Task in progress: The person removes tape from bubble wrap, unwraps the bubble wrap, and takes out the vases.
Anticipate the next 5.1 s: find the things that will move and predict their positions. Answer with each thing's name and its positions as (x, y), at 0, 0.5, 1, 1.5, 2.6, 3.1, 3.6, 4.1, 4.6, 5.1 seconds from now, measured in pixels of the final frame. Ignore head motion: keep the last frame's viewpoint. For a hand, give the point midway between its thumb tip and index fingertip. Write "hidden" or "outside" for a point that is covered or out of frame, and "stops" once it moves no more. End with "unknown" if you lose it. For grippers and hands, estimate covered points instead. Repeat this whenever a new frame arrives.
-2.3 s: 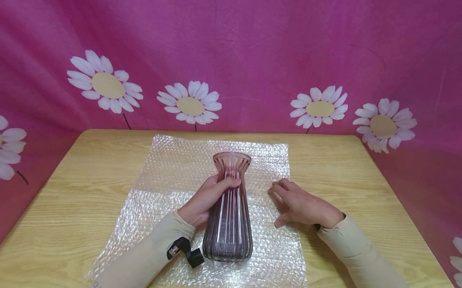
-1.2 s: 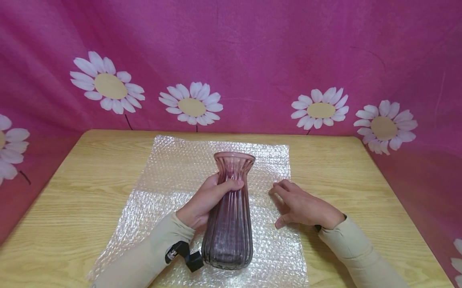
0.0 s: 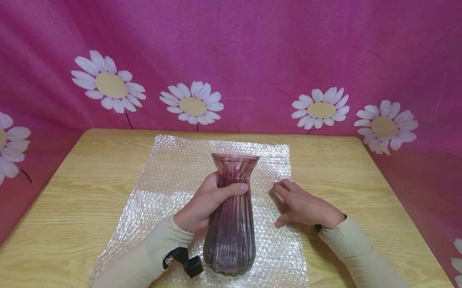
purple ribbed glass vase: (232, 214) (231, 214) (231, 212) (231, 210) (231, 206) (231, 206) (230, 203) (227, 200) (222, 195) (220, 193)

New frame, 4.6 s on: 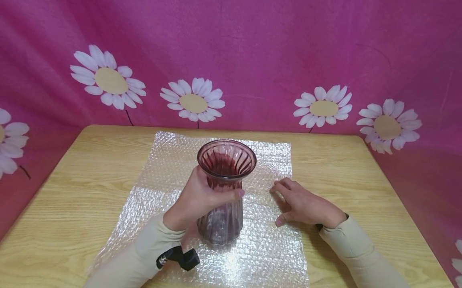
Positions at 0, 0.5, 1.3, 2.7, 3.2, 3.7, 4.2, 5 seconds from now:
purple ribbed glass vase: (223, 194) (221, 192) (218, 189) (213, 184) (211, 181) (209, 177) (209, 175) (204, 170)
left hand: (243, 175) (241, 173) (237, 170) (231, 164) (229, 161) (227, 160) (226, 160) (219, 153)

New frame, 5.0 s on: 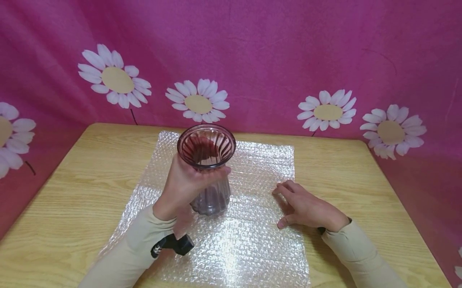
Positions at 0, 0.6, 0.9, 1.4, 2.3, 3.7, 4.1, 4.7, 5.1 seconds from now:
purple ribbed glass vase: (209, 170) (203, 167) (202, 166) (201, 165) (195, 159) (186, 153) (180, 151) (172, 147) (167, 145)
left hand: (224, 154) (219, 150) (218, 149) (216, 148) (209, 142) (199, 135) (195, 133) (185, 128) (179, 125)

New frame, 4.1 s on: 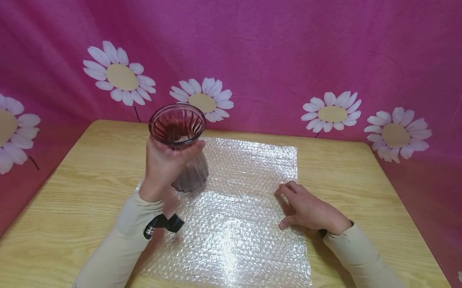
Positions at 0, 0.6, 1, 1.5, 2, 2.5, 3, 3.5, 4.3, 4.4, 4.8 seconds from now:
purple ribbed glass vase: (183, 150) (176, 146) (170, 143) (168, 143) (165, 141) (159, 140) (153, 139) (147, 138) (138, 137) (137, 137) (132, 136)
left hand: (199, 132) (189, 127) (183, 124) (180, 124) (177, 121) (172, 119) (164, 116) (157, 114) (148, 113) (146, 113) (141, 112)

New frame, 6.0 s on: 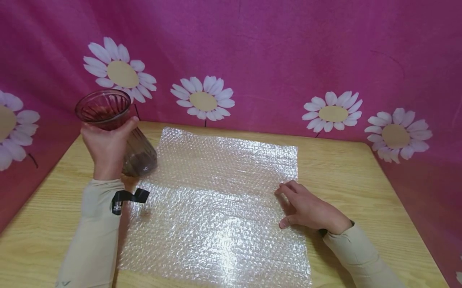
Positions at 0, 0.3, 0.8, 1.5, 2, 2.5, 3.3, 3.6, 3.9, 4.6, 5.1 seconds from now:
left hand: (132, 110) (130, 111) (128, 112) (125, 112) (123, 113) stops

